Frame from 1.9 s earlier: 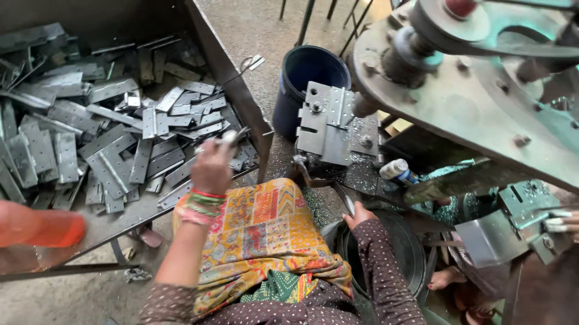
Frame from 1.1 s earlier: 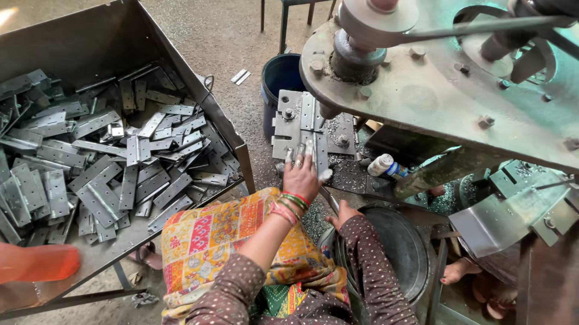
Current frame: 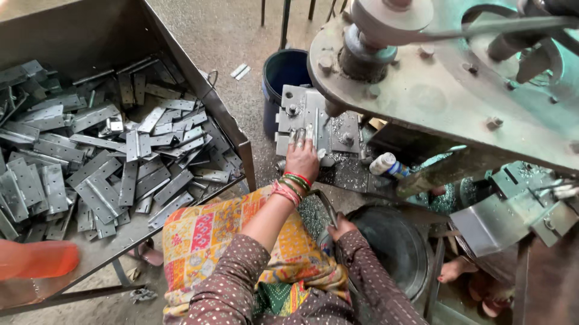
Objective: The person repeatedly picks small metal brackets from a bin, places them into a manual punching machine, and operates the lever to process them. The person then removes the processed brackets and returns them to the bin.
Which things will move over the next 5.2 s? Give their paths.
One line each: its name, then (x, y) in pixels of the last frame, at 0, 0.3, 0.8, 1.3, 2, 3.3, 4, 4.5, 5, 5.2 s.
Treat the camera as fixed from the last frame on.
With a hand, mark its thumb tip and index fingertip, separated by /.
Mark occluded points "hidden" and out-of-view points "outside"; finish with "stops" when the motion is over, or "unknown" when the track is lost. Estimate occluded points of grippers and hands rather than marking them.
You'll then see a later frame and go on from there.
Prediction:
steel hinge bracket: (315, 132) (317, 117) (316, 113) (317, 123) (315, 130) (316, 139) (316, 118) (315, 112) (319, 108) (319, 108)
metal machine lever handle: (331, 215) (333, 211) (334, 206) (334, 201) (333, 201) (331, 210) (331, 205) (333, 202) (350, 200) (358, 198)
left hand: (313, 153)/(310, 146) (318, 140)/(314, 136) (312, 135)/(310, 134) (311, 148)/(308, 147) (318, 142)/(316, 138) (312, 163)/(307, 154) (314, 143)/(311, 140) (310, 138)/(308, 136) (287, 152)/(284, 141) (210, 167)/(199, 161)
right hand: (327, 224)/(338, 215) (329, 220)/(340, 215) (329, 221)/(341, 217) (328, 212)/(343, 209) (326, 213)/(341, 207) (326, 223)/(338, 212) (326, 220)/(340, 212) (327, 218)/(340, 212) (344, 215)/(356, 209) (352, 210)/(366, 205)

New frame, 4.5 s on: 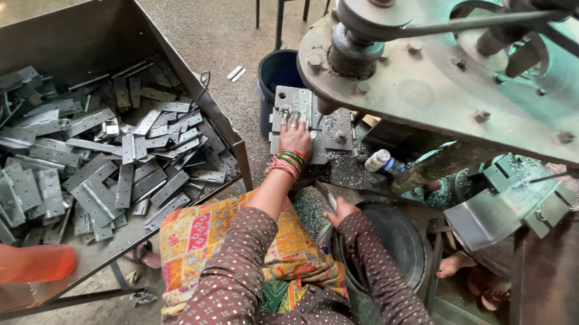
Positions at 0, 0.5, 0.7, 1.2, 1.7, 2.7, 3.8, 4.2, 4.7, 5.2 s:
steel hinge bracket: (169, 187) (169, 187) (169, 187) (183, 184) (198, 169) (311, 138) (311, 129) (311, 130) (311, 127) (311, 115)
metal machine lever handle: (330, 200) (348, 199) (355, 196) (366, 197) (352, 200) (328, 210) (331, 210) (333, 195) (332, 203) (332, 206)
left hand: (306, 138)/(304, 135) (283, 152)/(279, 141) (207, 169)/(195, 163) (186, 180)/(184, 169) (191, 172)/(190, 154) (316, 155)/(307, 139) (311, 150)/(308, 142) (311, 152)/(306, 143) (309, 147)/(305, 139) (308, 145)/(306, 141)
right hand: (325, 216)/(338, 211) (342, 213)/(354, 208) (349, 208)/(364, 203) (359, 209)/(374, 206) (347, 211)/(360, 203) (324, 218)/(336, 215) (328, 216)/(339, 211) (329, 208)/(343, 203) (326, 216)/(340, 210) (323, 216)/(337, 208)

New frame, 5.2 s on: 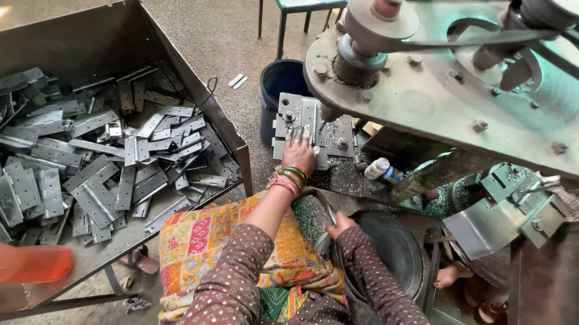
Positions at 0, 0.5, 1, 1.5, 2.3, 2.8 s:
steel hinge bracket: (312, 123) (311, 117) (315, 165) (312, 149) stops
left hand: (308, 152)/(306, 148) (305, 140)/(303, 140) (312, 180)/(311, 174) (305, 148)/(306, 134) (318, 175)/(305, 165) (309, 166)/(305, 160)

